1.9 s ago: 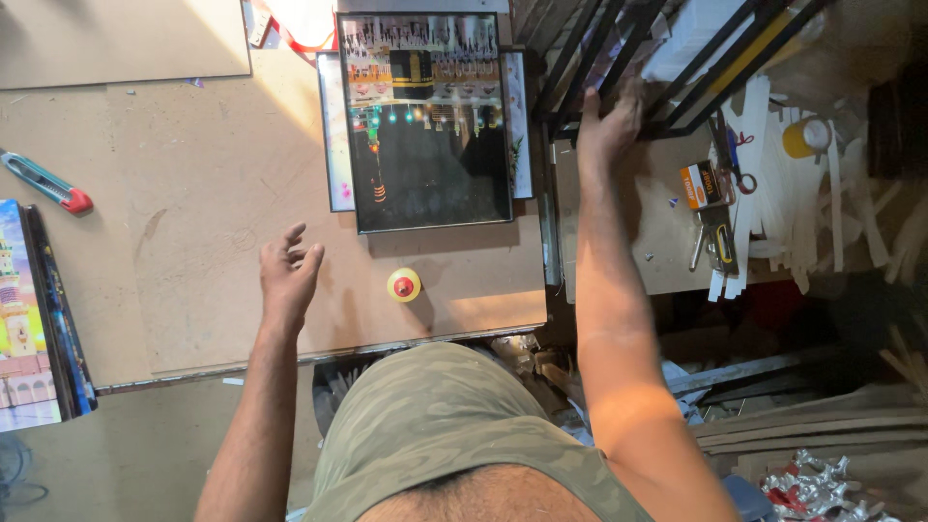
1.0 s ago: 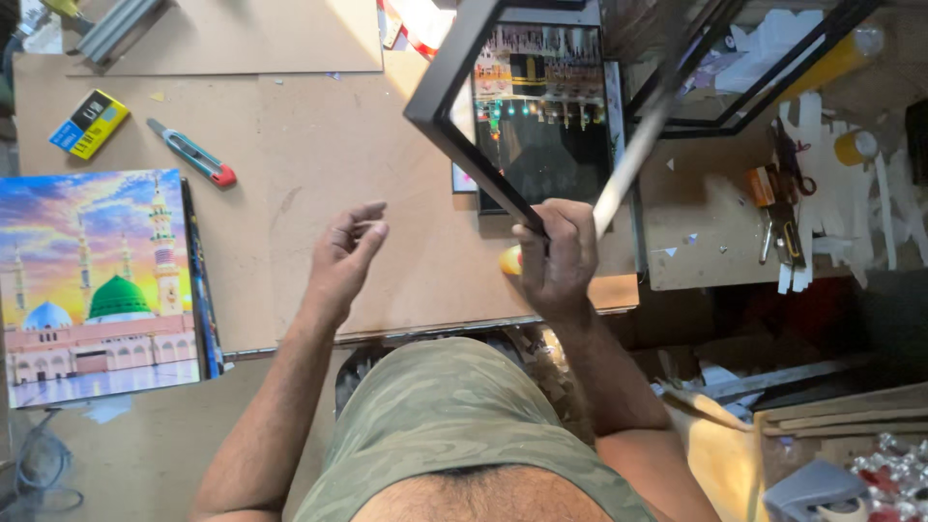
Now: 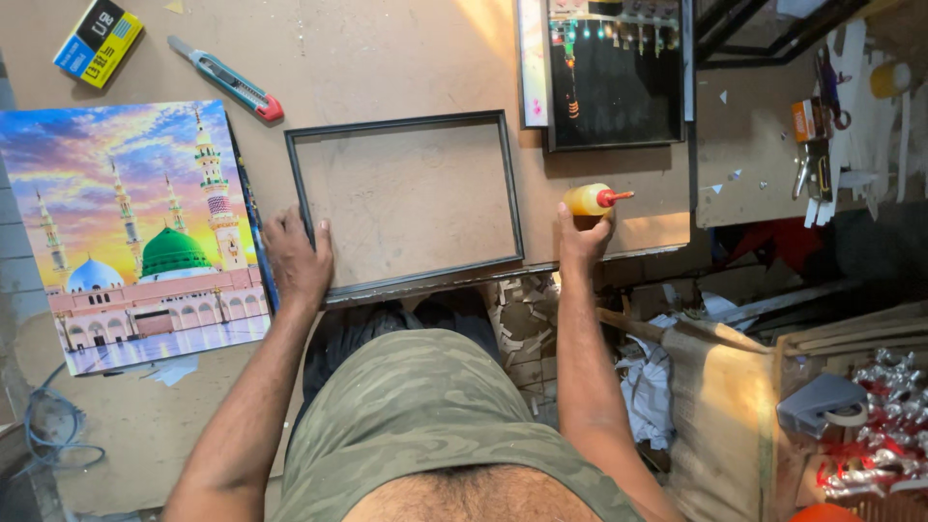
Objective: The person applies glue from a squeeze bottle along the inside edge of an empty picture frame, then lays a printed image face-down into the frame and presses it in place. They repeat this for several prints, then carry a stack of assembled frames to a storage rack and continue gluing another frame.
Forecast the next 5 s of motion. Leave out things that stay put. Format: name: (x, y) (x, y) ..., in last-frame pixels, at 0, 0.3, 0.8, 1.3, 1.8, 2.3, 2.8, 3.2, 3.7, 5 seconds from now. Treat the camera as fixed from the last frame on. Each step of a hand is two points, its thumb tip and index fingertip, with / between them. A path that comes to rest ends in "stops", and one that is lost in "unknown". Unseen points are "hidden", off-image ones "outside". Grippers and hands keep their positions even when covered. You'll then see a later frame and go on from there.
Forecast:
yellow glue bottle with red nozzle: (590, 200) (560, 205) (400, 140) (329, 127) (331, 131) (522, 115) (529, 194) (538, 275) (367, 148) (468, 261)
left hand: (325, 222)/(293, 199) (314, 205)/(294, 179) (311, 213)/(285, 179) (304, 211)/(284, 178) (306, 211)/(286, 179) (312, 215)/(295, 180) (315, 214)/(298, 180) (317, 215)/(300, 182) (302, 213)/(293, 181) (305, 210)/(295, 178)
right hand: (560, 189)/(620, 182) (529, 208)/(558, 187) (379, 153)/(402, 121) (302, 139)/(313, 103) (308, 142)/(319, 106) (504, 113)/(527, 93) (516, 197)/(535, 173) (520, 278)/(545, 255) (346, 153)/(369, 126) (461, 274)/(469, 243)

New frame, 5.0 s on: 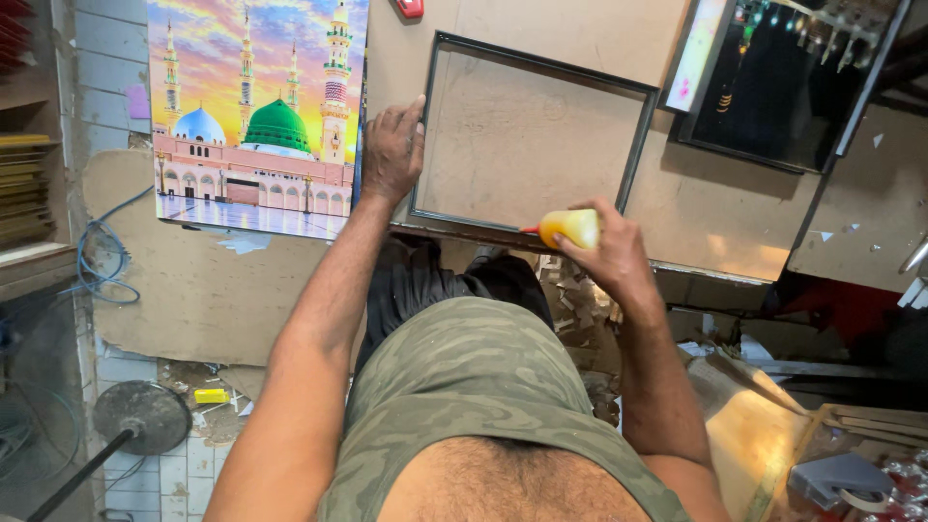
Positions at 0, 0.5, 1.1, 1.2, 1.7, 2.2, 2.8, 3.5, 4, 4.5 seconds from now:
yellow glue bottle with red nozzle: (567, 229) (673, 256) (707, 200) stops
green-domed mosque print: (257, 109) (257, 109) (257, 109) (257, 109) (263, 90) (279, 93) (277, 97) (353, 134) (492, 189) (528, 151)
left hand: (423, 124)/(426, 86) (433, 122)/(429, 86) (337, 247)/(315, 233) (284, 233)/(255, 221) (175, 202)/(137, 181) (193, 206)/(157, 187) (186, 205)/(164, 197) (308, 252)/(332, 222) (392, 208)/(386, 164) (445, 168)/(433, 117)
right hand: (557, 240)/(575, 211) (664, 269)/(690, 244) (699, 201)/(758, 186) (693, 202)/(756, 193) (477, 227)/(483, 212) (335, 247)/(351, 225) (335, 241)/(361, 231) (375, 244)/(386, 208) (597, 245)/(624, 214) (625, 202)/(655, 168)

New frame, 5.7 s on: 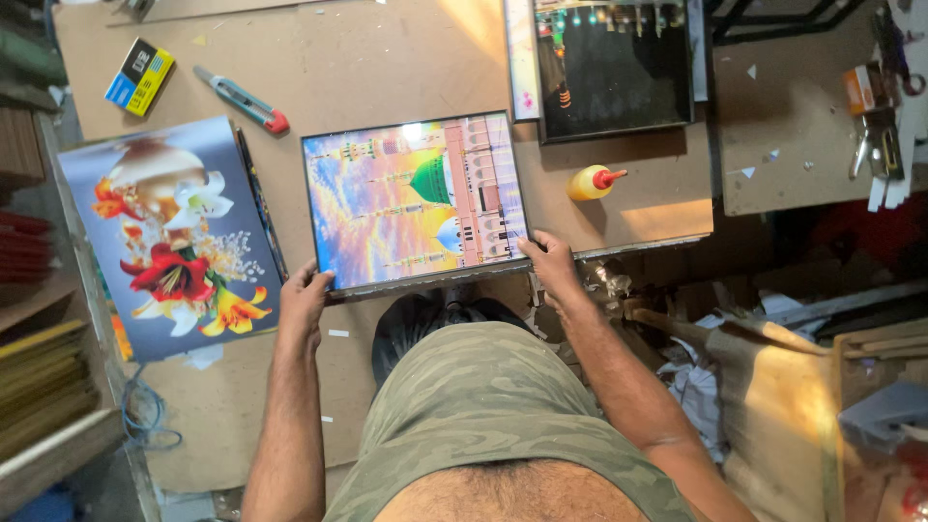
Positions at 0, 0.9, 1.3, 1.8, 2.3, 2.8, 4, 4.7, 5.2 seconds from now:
black picture frame: (418, 202) (608, 20) stops
yellow glue bottle with red nozzle: (592, 183) (592, 183) (592, 183) (592, 183) (592, 183) (592, 183) (402, 143) (327, 130) (521, 103)
green-domed mosque print: (418, 202) (607, 21) stops
black picture frame: hidden hidden hidden outside outside (394, 165) (410, 193) stops
left hand: (332, 269)/(326, 253) (532, 87)/(518, 63) (526, 83)/(489, 72) (452, 165)/(433, 156) (549, 134)/(541, 116) (306, 234)/(310, 236) (305, 216)/(281, 185) (308, 216)/(288, 185) (316, 219)/(298, 188)
right hand: (512, 236)/(509, 230) (730, 57)/(724, 44) (759, 28)/(772, 15) outside outside (513, 233)/(509, 214) (370, 152)/(392, 120) (296, 139)/(305, 106) (491, 99)/(514, 75)

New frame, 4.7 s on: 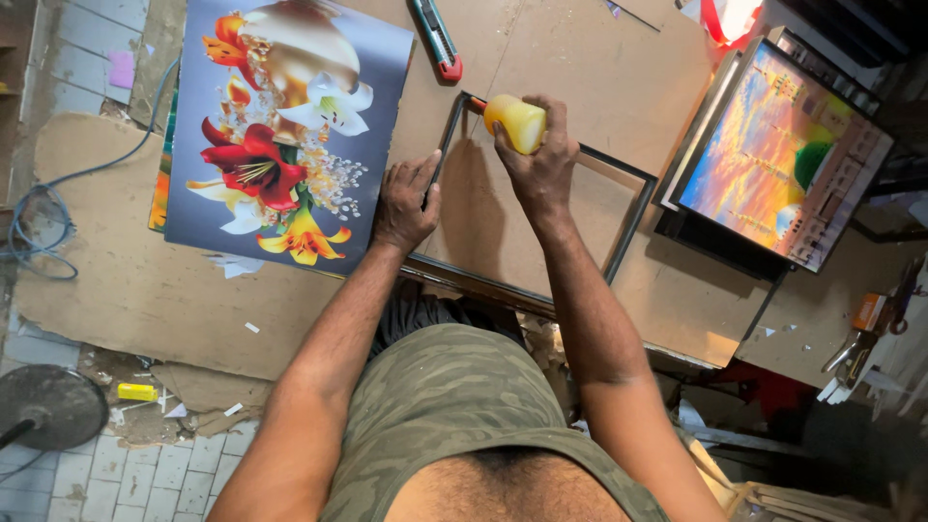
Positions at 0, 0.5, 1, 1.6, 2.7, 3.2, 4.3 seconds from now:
yellow glue bottle with red nozzle: (515, 122) (690, 202) (626, 302) (580, 241) (459, 278) (558, 301) (688, 295)
left hand: (436, 186)/(439, 147) (437, 190)/(442, 153) (439, 190)/(444, 155) (438, 190)/(445, 163) (434, 187)/(444, 160) (440, 190)/(449, 162) (263, 245)/(236, 224)
right hand: (499, 125)/(532, 100) (680, 192)/(716, 188) (615, 299)/(646, 290) (568, 250)/(603, 230) (448, 292)/(458, 258) (551, 312)/(568, 289) (677, 296)/(733, 282)

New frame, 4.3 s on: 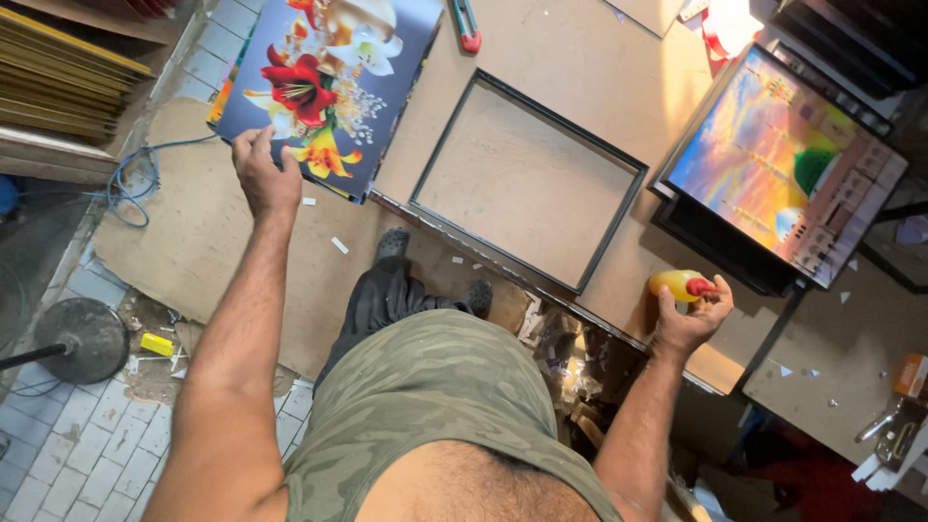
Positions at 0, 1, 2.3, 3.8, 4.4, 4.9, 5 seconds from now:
lily vase print: (331, 73) (334, 69) (340, 71) (360, 41) (522, 180) (529, 191) (530, 188)
left hand: (288, 144)/(270, 120) (244, 146)/(226, 112) (265, 150)/(227, 111) (269, 107)/(287, 75) (415, 178)/(416, 152) (441, 218)/(437, 167) (441, 222)/(438, 166)
right hand: (665, 281)/(723, 270) (347, 194)/(363, 185) (353, 192)/(373, 191) (487, 177)/(471, 147) (567, 276)/(600, 249) (559, 275)/(616, 246) (551, 284)/(618, 247)

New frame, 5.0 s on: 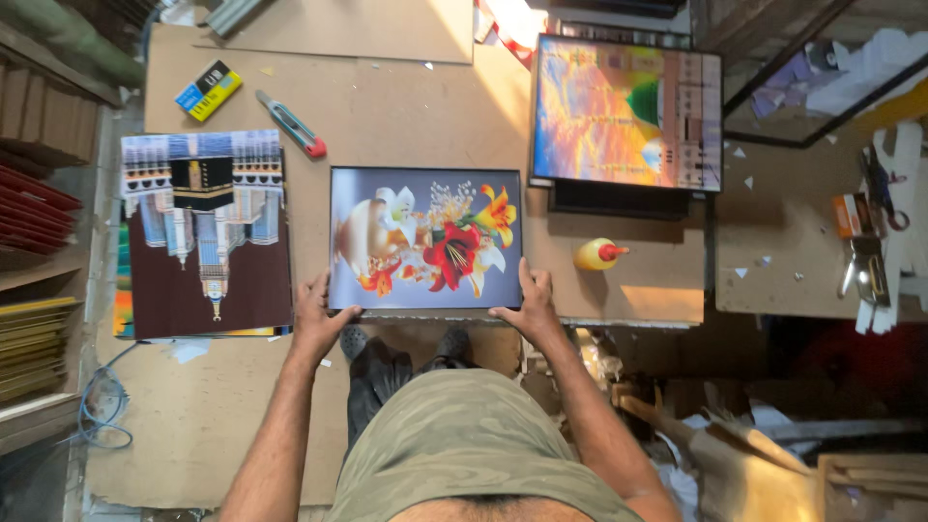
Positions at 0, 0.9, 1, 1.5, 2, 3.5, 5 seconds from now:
black picture frame: (426, 239) (426, 237) (427, 239) (426, 242) (417, 222) (633, 106) (628, 111)
lily vase print: (426, 239) (432, 236) (433, 239) (429, 244) (419, 223) (627, 107) (628, 111)
left hand: (363, 308)/(334, 263) (343, 295)/(323, 272) (345, 294)/(325, 273) (361, 295)/(329, 278) (368, 287)/(351, 272) (566, 180)/(562, 152) (579, 213)/(577, 195)
right hand: (486, 311)/(524, 250) (508, 290)/(523, 271) (507, 286)/(523, 268) (510, 291)/(522, 274) (475, 280)/(482, 272) (710, 197)/(709, 179) (804, 181)/(813, 175)

